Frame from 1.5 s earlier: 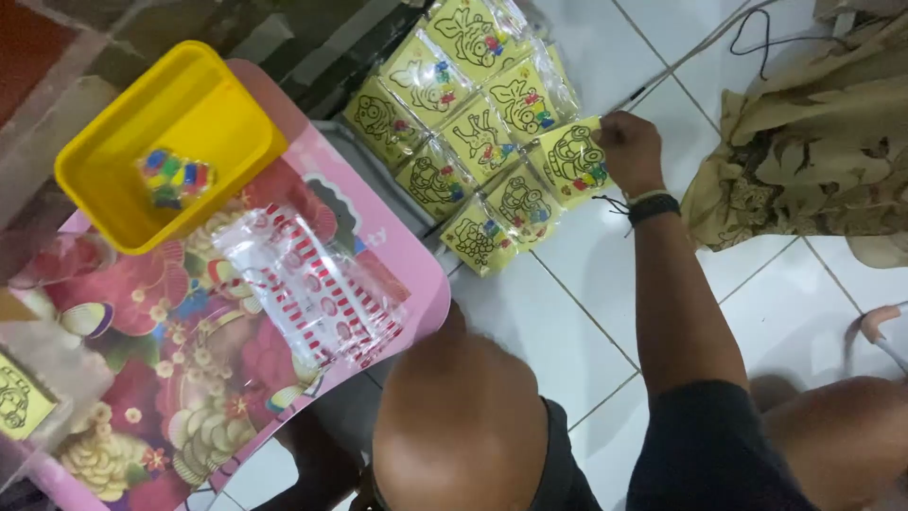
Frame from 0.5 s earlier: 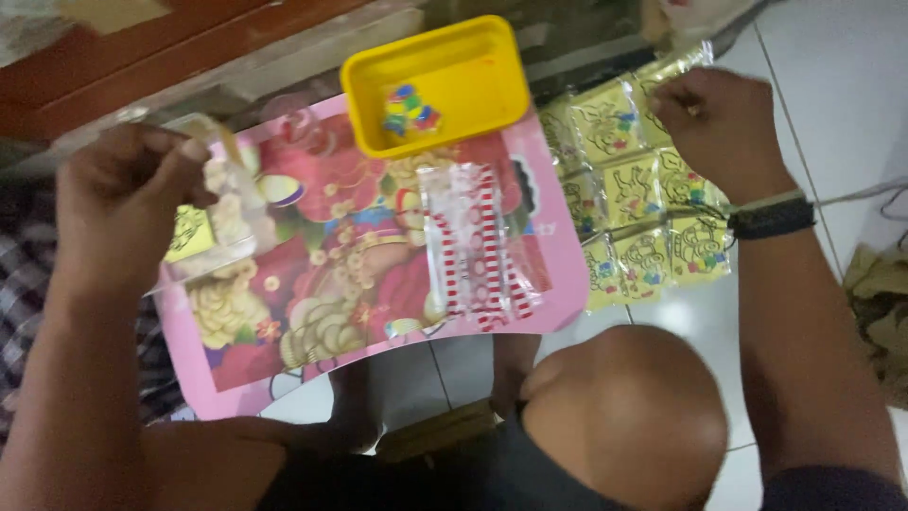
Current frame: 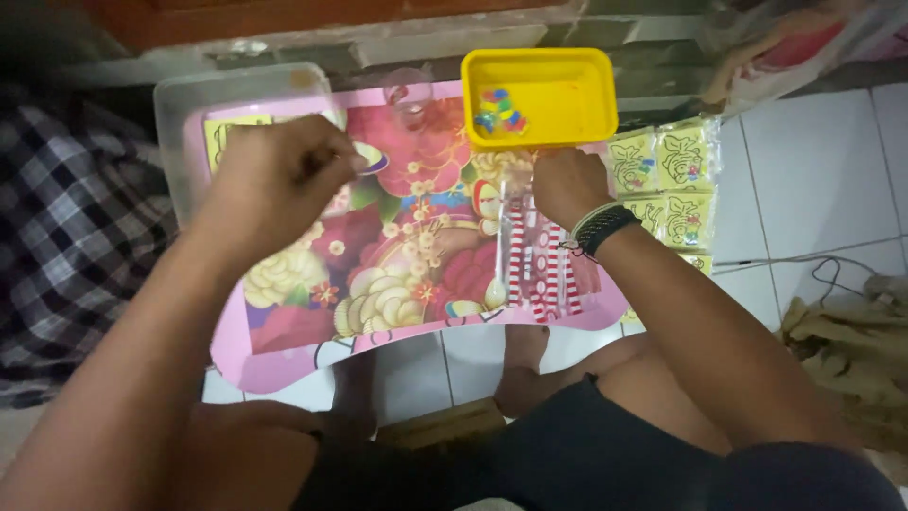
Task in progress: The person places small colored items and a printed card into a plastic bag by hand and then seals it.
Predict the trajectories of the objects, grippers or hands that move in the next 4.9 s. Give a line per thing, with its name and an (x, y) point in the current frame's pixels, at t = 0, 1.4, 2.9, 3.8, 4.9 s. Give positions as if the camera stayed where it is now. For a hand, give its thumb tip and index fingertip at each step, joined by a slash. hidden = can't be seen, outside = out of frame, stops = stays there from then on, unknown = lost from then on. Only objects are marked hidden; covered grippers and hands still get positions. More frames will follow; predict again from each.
clear plastic bag: hidden (528, 94) (344, 118) (319, 76) (374, 126)
left hand: (349, 167)/(344, 165) (522, 199)/(513, 142) (282, 136)/(277, 104) (345, 130)/(347, 112) (379, 173)/(357, 104)
right hand: (548, 178)/(551, 175) (587, 35)/(579, 45) (394, 116)/(398, 101) (384, 122)/(377, 90) (416, 138)/(390, 131)

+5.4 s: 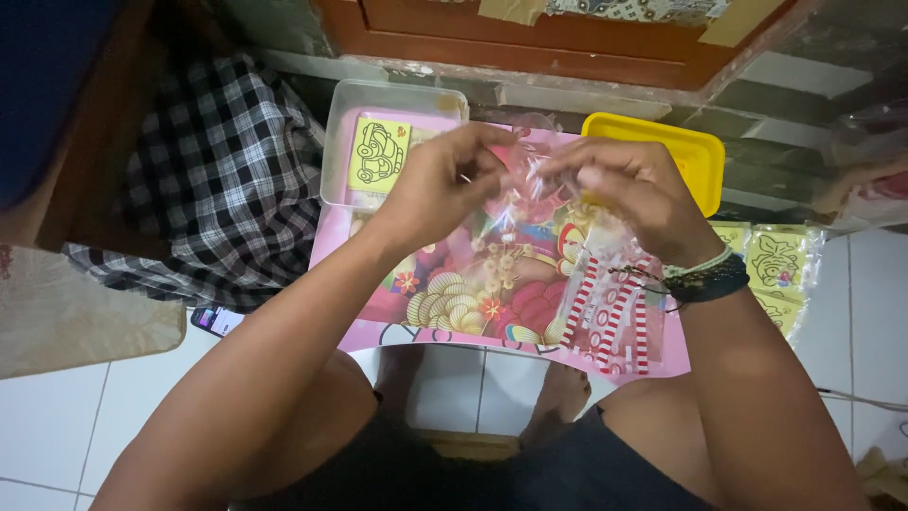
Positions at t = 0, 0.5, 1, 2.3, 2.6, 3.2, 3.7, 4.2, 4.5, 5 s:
clear plastic bag: (522, 192) (519, 161) (510, 170) (407, 170) (293, 169) (266, 168) (283, 174) (388, 187) (462, 181) (489, 182)
yellow card with car drawing: (379, 153) (379, 153) (379, 153) (379, 153) (379, 153) (361, 144) (362, 145) (543, 136) (569, 112) (578, 152)
left hand: (501, 181)/(510, 136) (489, 143)/(482, 121) (505, 214)/(502, 113) (359, 166)/(357, 162) (294, 159)/(296, 156) (262, 159)/(268, 156) (270, 158)/(276, 152) (369, 173)/(371, 153) (448, 195)/(456, 172) (476, 204)/(514, 99)
right hand: (589, 171)/(549, 169) (543, 186)/(544, 163) (534, 196)/(529, 161) (453, 152)/(439, 138) (398, 174)/(392, 140) (394, 157)/(397, 159) (411, 144)/(411, 146) (590, 131)/(603, 70) (620, 112)/(646, 76) (623, 137)/(636, 104)

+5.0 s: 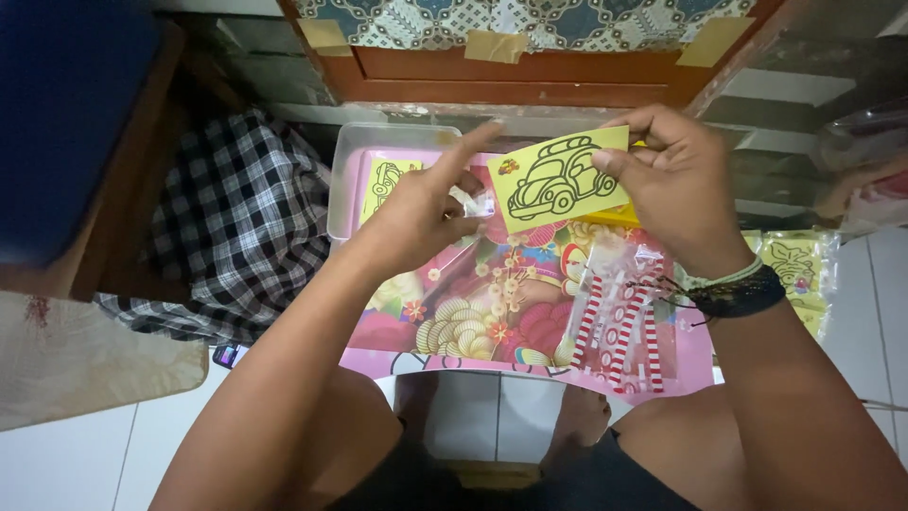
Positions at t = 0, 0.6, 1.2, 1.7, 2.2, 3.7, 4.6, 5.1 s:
clear plastic bag: (480, 210) (478, 219) (501, 240) (508, 246) (507, 242) (506, 231) (508, 215) (524, 215)
yellow card with car drawing: (559, 179) (563, 170) (547, 206) (525, 231) (515, 234) (509, 236) (508, 224) (522, 234)
strip of small colored items: hidden hidden hidden hidden hidden (592, 194) (670, 114) (572, 168)
left hand: (469, 232)/(496, 133) (473, 188)/(492, 206) (498, 212)/(501, 241) (510, 244)/(513, 239) (506, 235)/(516, 213) (489, 245)/(484, 205) (492, 232)/(491, 209) (504, 247)/(503, 217)
right hand: (604, 161)/(613, 130) (605, 154)/(616, 126) (574, 179)/(566, 160) (541, 203)/(523, 171) (548, 199)/(542, 191) (605, 217)/(618, 204) (665, 124)/(672, 103) (584, 179)/(577, 165)

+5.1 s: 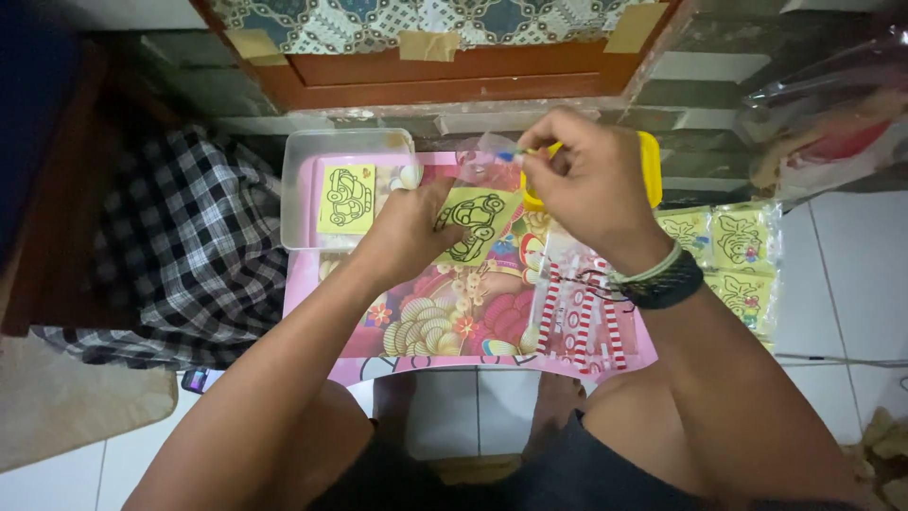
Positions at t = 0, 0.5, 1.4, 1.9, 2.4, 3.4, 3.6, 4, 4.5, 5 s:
clear plastic bag: (478, 206) (480, 224) (471, 228) (472, 221) (479, 210) (488, 190) (486, 198) (490, 189) (486, 192) (485, 150)
yellow card with car drawing: (474, 224) (475, 238) (467, 241) (469, 231) (479, 217) (483, 204) (480, 214) (484, 204) (481, 209) (472, 184)
strip of small colored items: (516, 155) (501, 212) (483, 227) (477, 228) (493, 214) (492, 224) (488, 237) (490, 228) (486, 232) (476, 209)
left hand: (461, 239)/(458, 209) (463, 253)/(466, 212) (452, 197)/(477, 195) (452, 189)/(479, 187) (454, 181)/(477, 179) (490, 220)/(483, 208) (491, 214)/(486, 205) (483, 217)/(482, 205) (477, 212)/(474, 203) (463, 188)/(460, 168)
right hand: (529, 165)/(521, 152) (515, 206)/(505, 199) (515, 199)/(519, 218) (501, 213)/(504, 214) (495, 187)/(502, 190) (510, 162)/(505, 166) (504, 166)/(499, 173) (512, 155)/(510, 165) (509, 163)/(508, 166) (516, 170)/(519, 125)

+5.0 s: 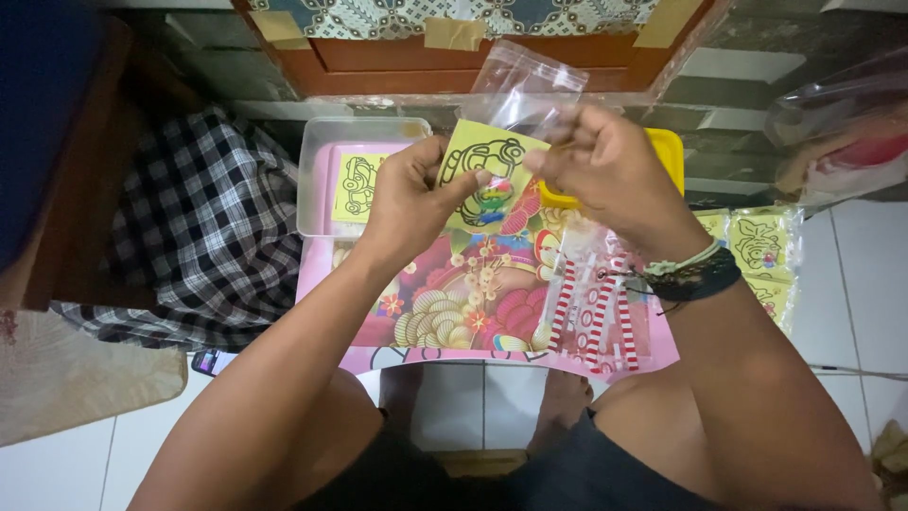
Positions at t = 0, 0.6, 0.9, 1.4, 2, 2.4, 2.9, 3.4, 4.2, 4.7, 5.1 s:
clear plastic bag: (504, 142) (499, 159) (487, 167) (510, 166) (514, 170) (489, 157) (490, 188) (495, 197) (604, 168) (807, 334) (695, 390)
yellow card with car drawing: (490, 176) (497, 173) (485, 187) (507, 197) (511, 200) (491, 188) (490, 196) (496, 198) (604, 168) (807, 334) (695, 390)
strip of small colored items: (492, 202) (502, 192) (492, 207) (516, 215) (521, 217) (505, 206) (497, 208) (506, 216) (634, 192) (831, 354) (715, 408)
left hand: (480, 180)/(478, 160) (477, 129)/(483, 140) (459, 128)/(480, 132) (481, 168)/(447, 69) (483, 168)/(499, 146) (443, 154)/(469, 137) (463, 175)/(473, 143) (464, 169)/(462, 160) (518, 156)/(516, 155) (439, 179)/(442, 165) (407, 180)/(410, 182)
right hand: (535, 163)/(539, 117) (546, 135)/(536, 138) (541, 148)/(535, 138) (561, 123)/(547, 140) (575, 117)/(551, 139) (524, 159)/(529, 109) (539, 174)/(534, 150) (540, 168)/(538, 161) (645, 149)/(645, 142) (849, 340)/(849, 336) (729, 392)/(729, 386)

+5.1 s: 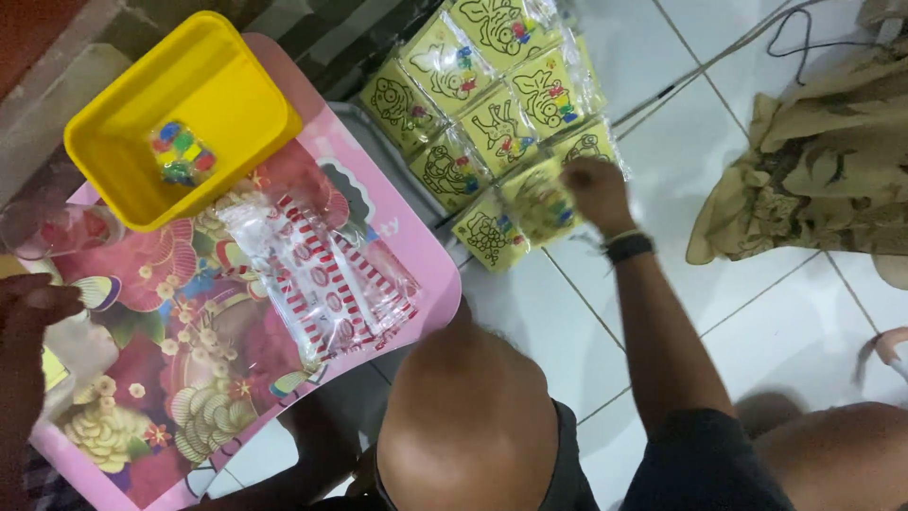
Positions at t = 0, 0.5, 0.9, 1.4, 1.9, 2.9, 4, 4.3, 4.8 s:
clear plastic bag: (542, 202) (534, 177) (444, 238) hidden hidden hidden hidden hidden hidden
yellow card with car drawing: (542, 202) (534, 177) (444, 238) hidden hidden hidden hidden hidden hidden
strip of small colored items: (558, 212) (517, 227) (459, 250) hidden hidden hidden hidden hidden hidden
clear plastic bag: hidden hidden hidden hidden (315, 230) outside outside outside outside
clear plastic bag: hidden hidden hidden hidden hidden outside (177, 326) (248, 280) (222, 316)
left hand: (36, 298)/(54, 290) (88, 301)/(77, 289) (21, 337)/(11, 325) (80, 366)/(78, 356) (375, 327)/(375, 288) outside (117, 330)/(111, 315) (205, 301)/(206, 285) (181, 324)/(119, 277)
right hand: (566, 180)/(563, 174) (502, 194)/(513, 198) (295, 74)/(299, 68) (316, 170)/(332, 165) (296, 192)/(299, 191) outside outside outside outside

